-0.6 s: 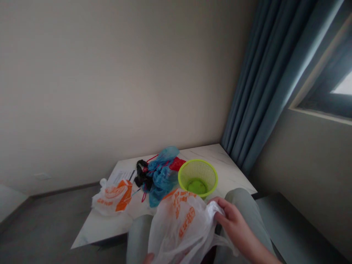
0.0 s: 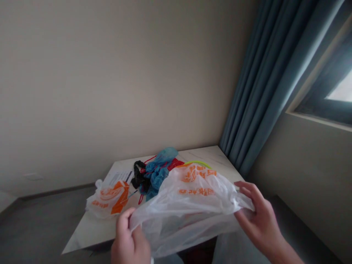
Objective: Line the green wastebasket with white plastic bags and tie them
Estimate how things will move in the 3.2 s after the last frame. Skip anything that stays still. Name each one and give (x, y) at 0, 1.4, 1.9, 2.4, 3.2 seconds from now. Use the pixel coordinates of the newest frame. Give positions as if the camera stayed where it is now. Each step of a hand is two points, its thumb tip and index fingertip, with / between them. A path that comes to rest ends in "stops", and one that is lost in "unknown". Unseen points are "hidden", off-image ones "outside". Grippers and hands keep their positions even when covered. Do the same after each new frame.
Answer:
white plastic bag with orange lettering: (190, 205) (195, 181) stops
green wastebasket: (197, 165) (197, 165) (197, 165) (195, 178) (196, 185)
right hand: (234, 206)/(233, 188) (211, 163)/(208, 160) (205, 161)/(208, 167) (209, 171)/(210, 172) (216, 179)/(212, 179)

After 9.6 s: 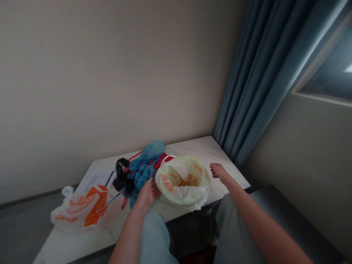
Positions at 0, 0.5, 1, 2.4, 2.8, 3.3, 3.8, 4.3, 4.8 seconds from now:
left hand: (154, 179)/(158, 181) (164, 193)/(166, 193) (164, 189)/(165, 187) (155, 178)/(153, 176) (162, 187)/(163, 187) (163, 188)/(164, 189) (159, 183)/(159, 186) (155, 180)/(154, 175) (164, 189)/(165, 186)
right hand: (209, 166)/(210, 168) (200, 164)/(201, 164) (200, 170)/(199, 168) (202, 167)/(206, 175) (202, 168)/(201, 169) (201, 165)/(200, 167) (197, 169)/(198, 171) (195, 184)/(195, 188) (207, 160)/(207, 166)

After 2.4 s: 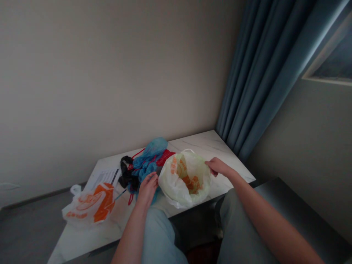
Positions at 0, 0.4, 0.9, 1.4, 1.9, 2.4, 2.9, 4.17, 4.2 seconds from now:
left hand: (159, 174)/(156, 173) (165, 183)/(166, 183) (166, 184)/(167, 185) (163, 180)/(163, 182) (158, 177)/(157, 171) (168, 185)/(168, 181) (168, 183)/(166, 179) (148, 180)/(145, 186) (148, 180)/(145, 189)
right hand: (205, 162)/(209, 170) (205, 162)/(204, 164) (204, 160)/(203, 162) (201, 164)/(201, 166) (199, 179)/(199, 184) (210, 154)/(210, 161) (198, 155)/(199, 160) (211, 155)/(212, 160) (211, 155)/(212, 160)

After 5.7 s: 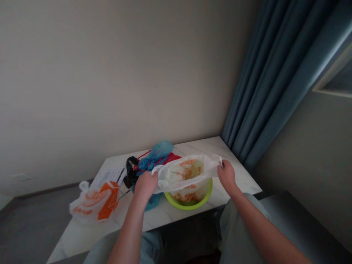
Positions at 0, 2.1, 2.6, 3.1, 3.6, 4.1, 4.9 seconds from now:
white plastic bag with orange lettering: (187, 177) (186, 175) (184, 174) (183, 181) (184, 176) (187, 181) (185, 188)
right hand: (219, 166)/(219, 165) (218, 161)/(220, 165) (230, 158)/(232, 157) (215, 165)/(219, 153) (218, 163)/(224, 157) (212, 164)/(209, 167) (195, 179)/(191, 180)

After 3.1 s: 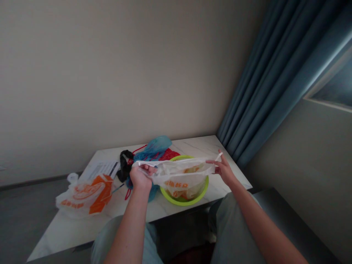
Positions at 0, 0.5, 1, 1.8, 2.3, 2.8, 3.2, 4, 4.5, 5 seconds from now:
white plastic bag with orange lettering: (183, 176) (184, 171) (187, 175) (185, 182) (188, 181) (189, 182) (188, 181) (184, 184) (184, 180) (189, 184)
left hand: (141, 162)/(143, 166) (140, 157)/(144, 154) (168, 163)/(171, 163) (198, 174)/(199, 175) (199, 176)/(197, 178) (193, 172)/(195, 173) (186, 169)/(188, 168) (187, 171)/(188, 170) (182, 166)/(185, 165) (191, 171)/(195, 170)
right hand: (213, 161)/(217, 151) (216, 160)/(222, 155) (212, 160)/(209, 163) (196, 174)/(191, 174) (197, 168)/(194, 172) (197, 173)/(197, 166) (197, 176)/(194, 179) (192, 178)/(188, 172) (195, 173)/(194, 168) (199, 173)/(195, 173)

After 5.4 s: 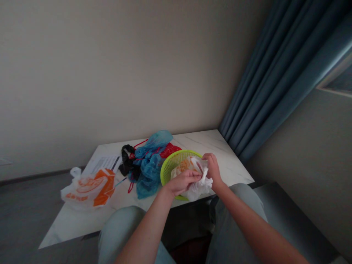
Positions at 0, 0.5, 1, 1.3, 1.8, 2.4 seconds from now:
white plastic bag with orange lettering: (194, 180) (189, 174) (189, 176) (187, 175) (186, 174) (190, 175)
left hand: (203, 180)/(204, 181) (189, 165)/(190, 162) (191, 167)/(191, 164) (182, 162)/(178, 161) (168, 157)/(163, 158) (197, 172)/(193, 159)
right hand: (202, 164)/(202, 161) (201, 169)/(200, 167) (196, 168)/(196, 168) (198, 167)/(198, 168) (206, 163)/(208, 164) (199, 170)/(197, 172)

